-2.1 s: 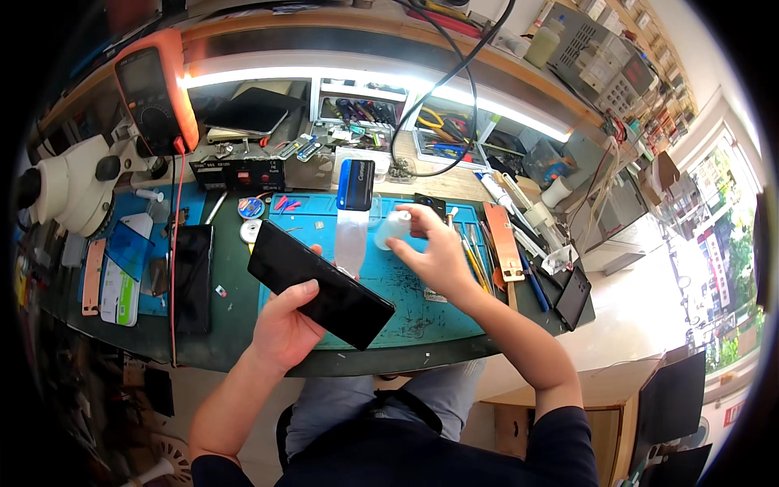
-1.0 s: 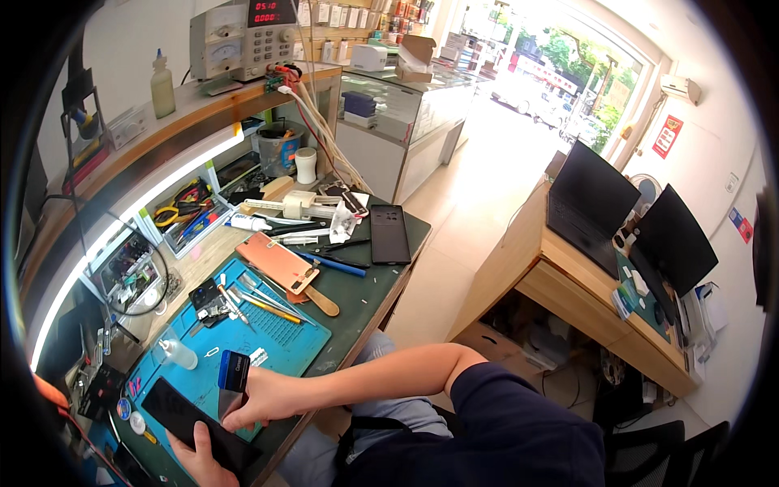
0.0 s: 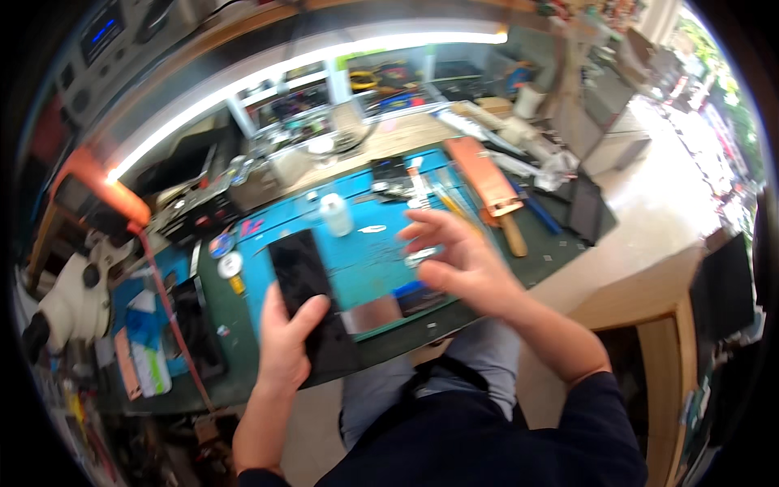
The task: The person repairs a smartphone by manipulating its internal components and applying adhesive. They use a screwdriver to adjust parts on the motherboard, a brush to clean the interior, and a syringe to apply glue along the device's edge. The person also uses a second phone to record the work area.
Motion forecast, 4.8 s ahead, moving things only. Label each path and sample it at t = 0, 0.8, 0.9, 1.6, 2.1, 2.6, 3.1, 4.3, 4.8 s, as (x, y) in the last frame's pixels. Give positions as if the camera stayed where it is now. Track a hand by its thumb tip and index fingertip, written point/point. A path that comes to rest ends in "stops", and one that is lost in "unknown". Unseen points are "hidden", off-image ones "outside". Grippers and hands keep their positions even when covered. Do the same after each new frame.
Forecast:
black smartphone: (313, 304) (301, 302) (301, 300) (294, 299) (278, 308) stops
thin metal pry tool with blue-black handle: (396, 306) (365, 303) (367, 304) (358, 304) (334, 322) (329, 320) (333, 313) (348, 314) (330, 323)
left hand: (320, 298)/(303, 264) (314, 299)/(288, 269) (315, 299)/(290, 269) (293, 297)/(275, 269) (225, 287)/(237, 259) (227, 292)/(232, 264) (227, 286)/(238, 266) (225, 288)/(237, 265) (225, 292)/(240, 264)
right hand: (406, 285)/(392, 238) (346, 312)/(352, 321) (346, 313)/(352, 322) (341, 311)/(348, 320) (335, 329)/(343, 324) (330, 327)/(344, 326) (345, 325)/(356, 319) (337, 316)/(350, 315) (335, 336)/(347, 320)

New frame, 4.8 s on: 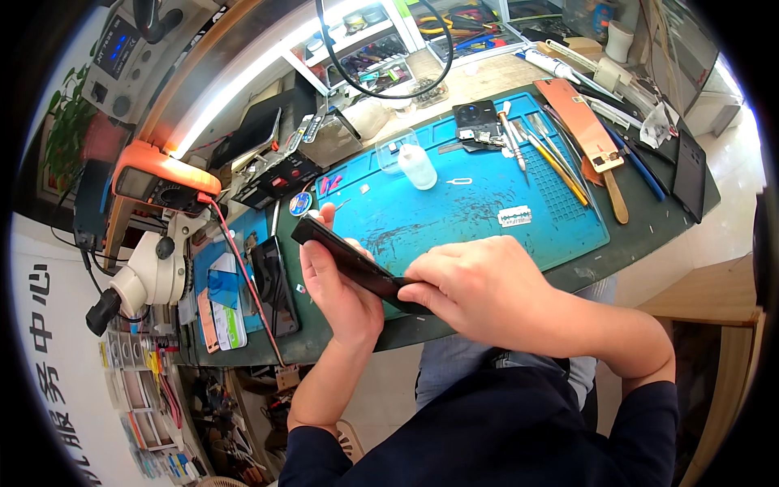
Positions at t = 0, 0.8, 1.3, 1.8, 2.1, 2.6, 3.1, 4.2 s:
black smartphone: (362, 268) (371, 283) (367, 296) (365, 301) (365, 296) (369, 287) (371, 289) (372, 279)
thin metal pry tool with blue-black handle: (410, 282) (461, 277) (470, 297) (472, 308) (472, 305) (471, 289) (476, 284) (470, 272)
left hand: (300, 247)/(320, 217) (355, 277)/(321, 247) (366, 301)/(302, 260) (367, 306)/(295, 263) (371, 301)/(298, 256) (375, 293)/(305, 249) (377, 295)/(309, 251) (380, 285)/(316, 244)
right hand: (414, 297)/(430, 281) (413, 284)/(409, 267) (411, 297)/(425, 296) (411, 303)/(428, 306) (413, 300)/(428, 300) (411, 292)/(426, 289) (415, 289)/(429, 297) (411, 277)/(413, 278)

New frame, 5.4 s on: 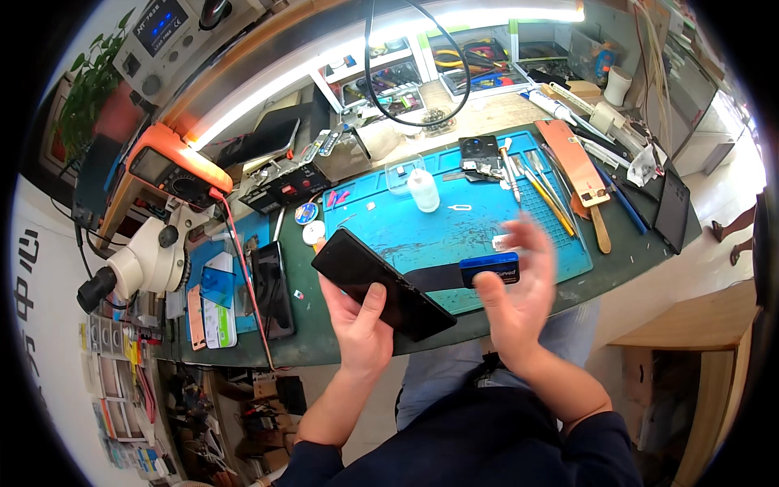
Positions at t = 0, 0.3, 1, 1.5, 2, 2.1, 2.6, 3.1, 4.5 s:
black smartphone: (382, 286) (379, 287) (352, 280) (351, 293) (364, 279) (365, 278) (368, 279) (373, 278) (376, 275)
thin metal pry tool with blue-black handle: (461, 274) (432, 285) (429, 256) (416, 297) (426, 285) (425, 283) (427, 280) (430, 274) (433, 276)
left hand: (384, 286)/(327, 243) (393, 292)/(314, 244) (349, 279)/(309, 241) (354, 291)/(312, 233) (372, 282)/(320, 222) (373, 283)/(323, 222) (378, 281)/(325, 221) (383, 284)/(327, 222) (385, 280)/(326, 220)
right hand: (468, 279)/(498, 235) (423, 291)/(432, 279) (414, 336)/(422, 335) (402, 300)/(407, 289) (405, 288)/(417, 300) (404, 286)/(416, 299) (405, 281)/(421, 290) (405, 276)/(420, 286) (409, 269)/(419, 279)

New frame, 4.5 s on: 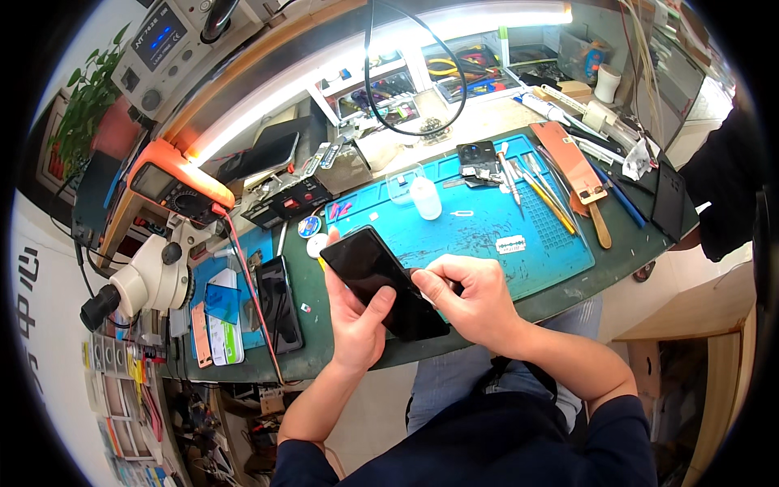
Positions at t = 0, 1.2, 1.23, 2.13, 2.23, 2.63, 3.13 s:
black smartphone: (383, 285) (383, 278) (384, 277) (403, 290) (406, 292) (409, 297) (412, 298)
thin metal pry tool with blue-black handle: (441, 282) (397, 273) (396, 272) (449, 257) (449, 262) (457, 269) (460, 272)
small translucent squeeze bottle: (426, 198) (426, 198) (426, 198) (433, 210) (428, 204) (419, 232) (423, 233)
left hand: (393, 289)/(331, 232) (362, 264)/(329, 219) (362, 264)/(331, 219) (367, 261)/(366, 242) (368, 262)/(367, 243) (375, 264)/(373, 245) (377, 265)/(376, 245)
right hand: (416, 277)/(427, 287) (397, 288)/(415, 278) (398, 284)/(416, 274) (455, 207)/(418, 186) (452, 205)/(414, 185) (443, 228)/(404, 214) (447, 230)/(407, 217)

